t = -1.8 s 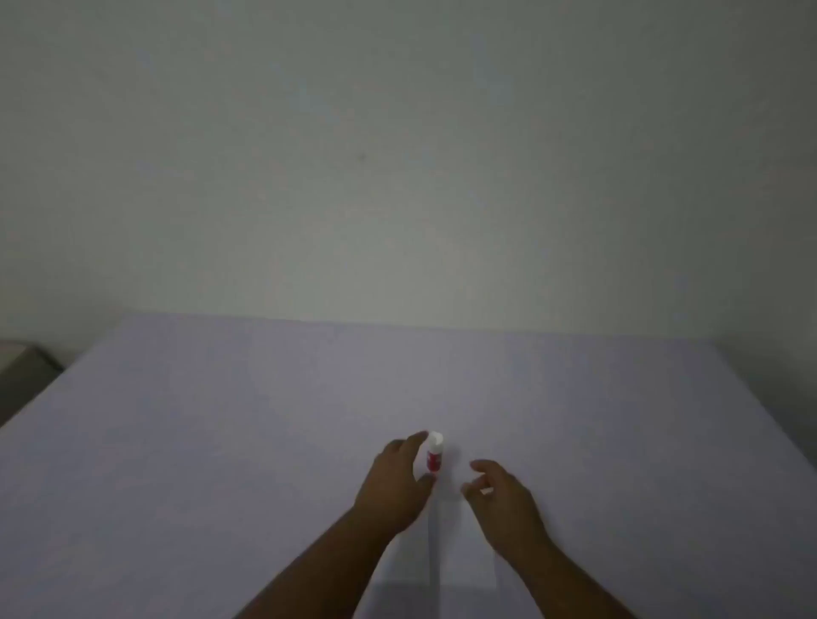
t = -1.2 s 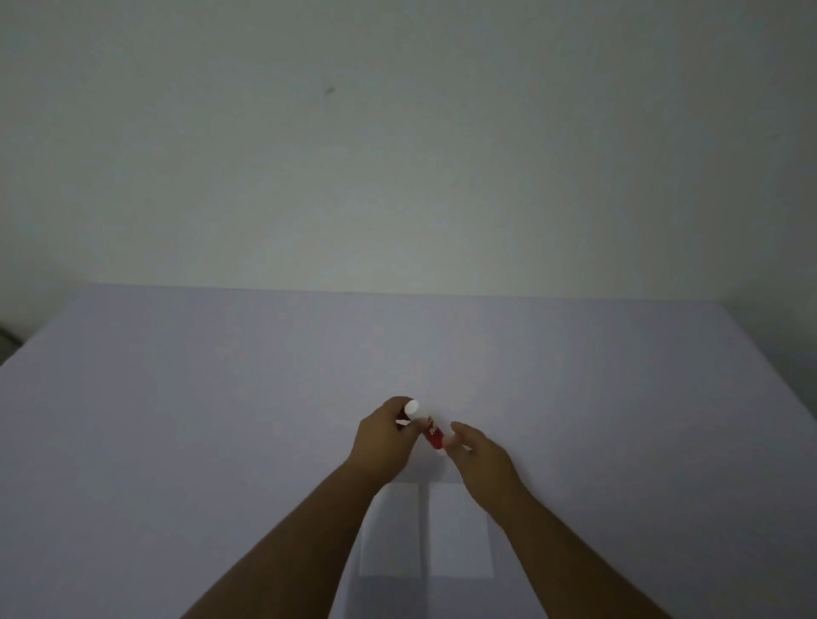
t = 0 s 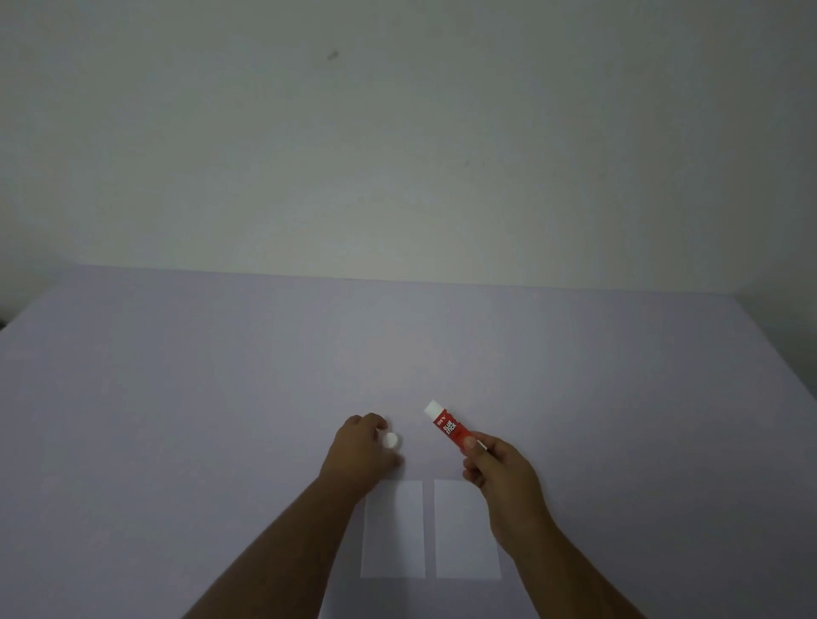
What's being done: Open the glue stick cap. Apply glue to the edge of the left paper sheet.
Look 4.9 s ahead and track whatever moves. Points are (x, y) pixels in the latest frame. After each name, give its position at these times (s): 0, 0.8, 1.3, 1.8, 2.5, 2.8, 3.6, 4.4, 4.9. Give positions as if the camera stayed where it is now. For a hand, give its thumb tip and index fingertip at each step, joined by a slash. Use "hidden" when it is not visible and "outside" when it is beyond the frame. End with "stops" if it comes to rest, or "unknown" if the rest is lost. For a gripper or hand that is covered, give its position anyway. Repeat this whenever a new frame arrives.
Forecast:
red and white glue stick: (453, 429) (438, 457) (439, 464) (440, 468) (433, 462) (432, 467) (437, 499) (389, 488) (406, 489)
left hand: (401, 452)/(386, 425) (433, 442)/(436, 430) (435, 447)/(438, 436) (440, 451)/(440, 439) (432, 447)/(433, 438) (430, 453)/(433, 443) (383, 551)/(379, 475) stops
right hand: (465, 439)/(465, 436) (468, 455)/(431, 498) (465, 469)/(439, 497) (469, 469)/(435, 513) (458, 479)/(440, 495) (459, 479)/(437, 488) (448, 490)/(439, 481) (384, 481)/(391, 475) (403, 483)/(408, 479)

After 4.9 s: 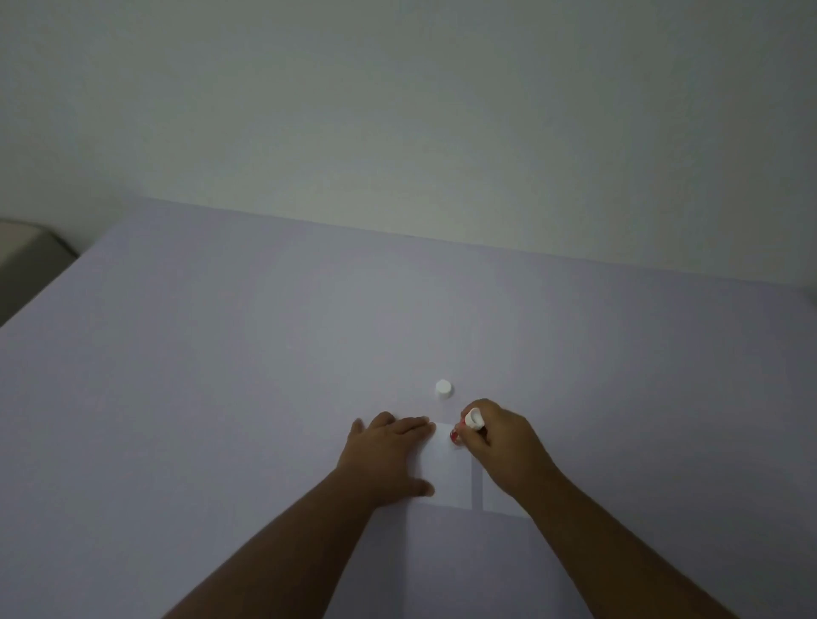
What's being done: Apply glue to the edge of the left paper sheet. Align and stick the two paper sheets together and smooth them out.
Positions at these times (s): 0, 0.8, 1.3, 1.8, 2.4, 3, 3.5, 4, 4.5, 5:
red and white glue stick: (463, 429) (463, 434) (458, 422) (465, 453) (489, 450) (511, 373) (486, 383) stops
white paper sheet with one printed side: (444, 466) (444, 466) (444, 466) (444, 466) (444, 466) (444, 466) (444, 466) (444, 466) (445, 461) (469, 450)
left hand: (432, 487)/(429, 419) (433, 487)/(430, 418) (433, 487)/(430, 419) (433, 488)/(430, 420) (432, 487)/(431, 419) (431, 487)/(430, 418) (432, 485)/(429, 418) (432, 482)/(430, 418) (432, 465)/(427, 413) (440, 448)/(441, 458)
right hand: (460, 423)/(464, 420) (459, 429)/(463, 426) (453, 416)/(460, 418) (460, 449)/(464, 447) (485, 443)/(488, 448) (495, 384)/(494, 379) (475, 392)/(485, 386) (491, 438)/(479, 453) (480, 447)/(478, 462) (506, 441)/(500, 454)

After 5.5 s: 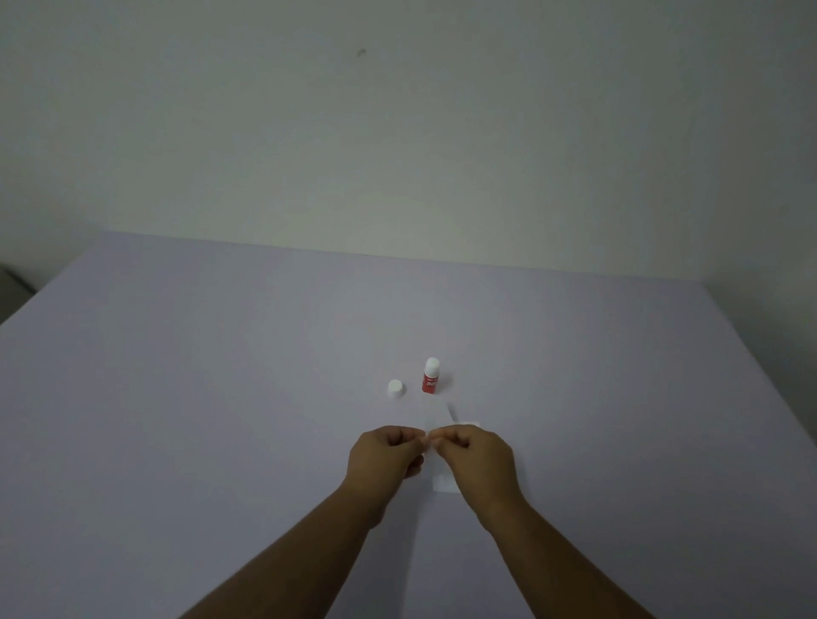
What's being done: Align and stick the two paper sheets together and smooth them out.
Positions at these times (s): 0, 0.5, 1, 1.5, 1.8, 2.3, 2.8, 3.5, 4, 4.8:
white paper sheet with one printed side: (426, 442) (443, 451) (460, 457) (460, 455) (459, 453) (458, 454) (459, 453) (458, 455) (425, 463) (414, 463)
left hand: (423, 436)/(426, 436) (435, 451)/(452, 452) (427, 454)/(428, 470) (432, 445)/(434, 462) (430, 446)/(429, 463) (431, 447)/(430, 460) (432, 446)/(430, 458) (436, 447)/(440, 426) (407, 465)/(406, 434) (403, 476)/(400, 434)
right hand: (436, 432)/(428, 431) (461, 446)/(459, 453) (489, 454)/(482, 466) (487, 453)/(490, 465) (486, 453)/(493, 467) (486, 453)/(495, 469) (483, 453)/(492, 467) (483, 449)/(476, 438) (438, 454)/(440, 438) (410, 486)/(414, 456)

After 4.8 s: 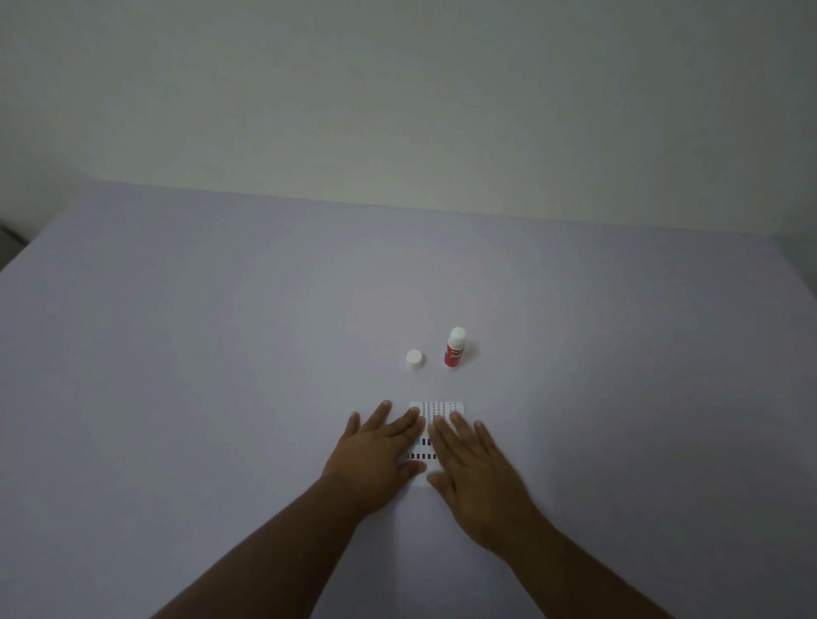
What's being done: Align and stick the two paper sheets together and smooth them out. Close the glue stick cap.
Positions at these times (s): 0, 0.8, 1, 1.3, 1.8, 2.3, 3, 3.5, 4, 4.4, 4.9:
red and white glue stick: (454, 350) (454, 350) (454, 350) (454, 350) (454, 350) (454, 350) (454, 350) (454, 350) (455, 343) (454, 352) (459, 371)
left hand: (423, 457)/(420, 410) (421, 461)/(420, 412) (421, 460)/(421, 413) (419, 460)/(421, 413) (421, 460)/(422, 413) (419, 457)/(418, 411) (423, 458)/(422, 410) (444, 399)/(431, 370) (466, 346)/(458, 333) (457, 338)/(459, 341) (465, 353)/(464, 365)
right hand: (431, 470)/(435, 435) (435, 464)/(436, 423) (438, 474)/(439, 437) (434, 506)/(431, 465) (443, 490)/(442, 458) (446, 463)/(444, 428) (441, 445)/(444, 403) (452, 430)/(453, 401) (478, 377)/(474, 373) (479, 370)/(469, 374) (482, 391)/(477, 391)

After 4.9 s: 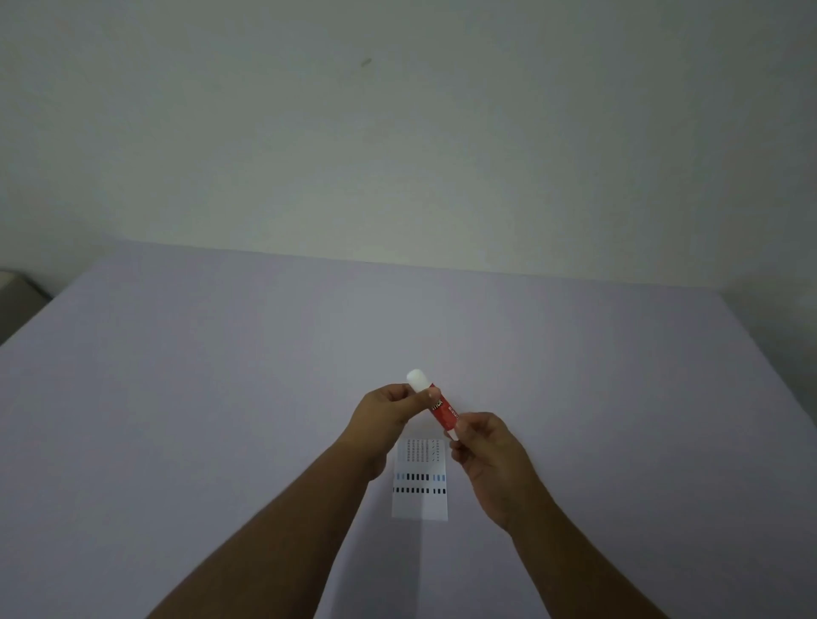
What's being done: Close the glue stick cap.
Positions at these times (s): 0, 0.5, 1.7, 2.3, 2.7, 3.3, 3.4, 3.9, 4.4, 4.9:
white glue stick cap: (403, 396) (403, 396) (403, 396) (403, 396) (403, 396) (406, 387) (408, 387) (410, 390) (437, 369) (440, 387)
left hand: (439, 389)/(440, 400) (437, 387)/(435, 397) (435, 391)/(432, 401) (434, 387)/(416, 407) (390, 391)/(388, 374) (398, 385)/(405, 382) (402, 385)/(410, 382) (409, 385)/(416, 382) (400, 422)/(386, 395) (398, 421)/(386, 394)
right hand: (457, 423)/(453, 424) (451, 426)/(447, 427) (459, 422)/(441, 429) (437, 437)/(450, 433) (452, 431)/(458, 428) (448, 434)/(446, 427) (446, 432)/(444, 425) (442, 426)/(437, 427) (434, 413)/(441, 406) (427, 411)/(436, 405)

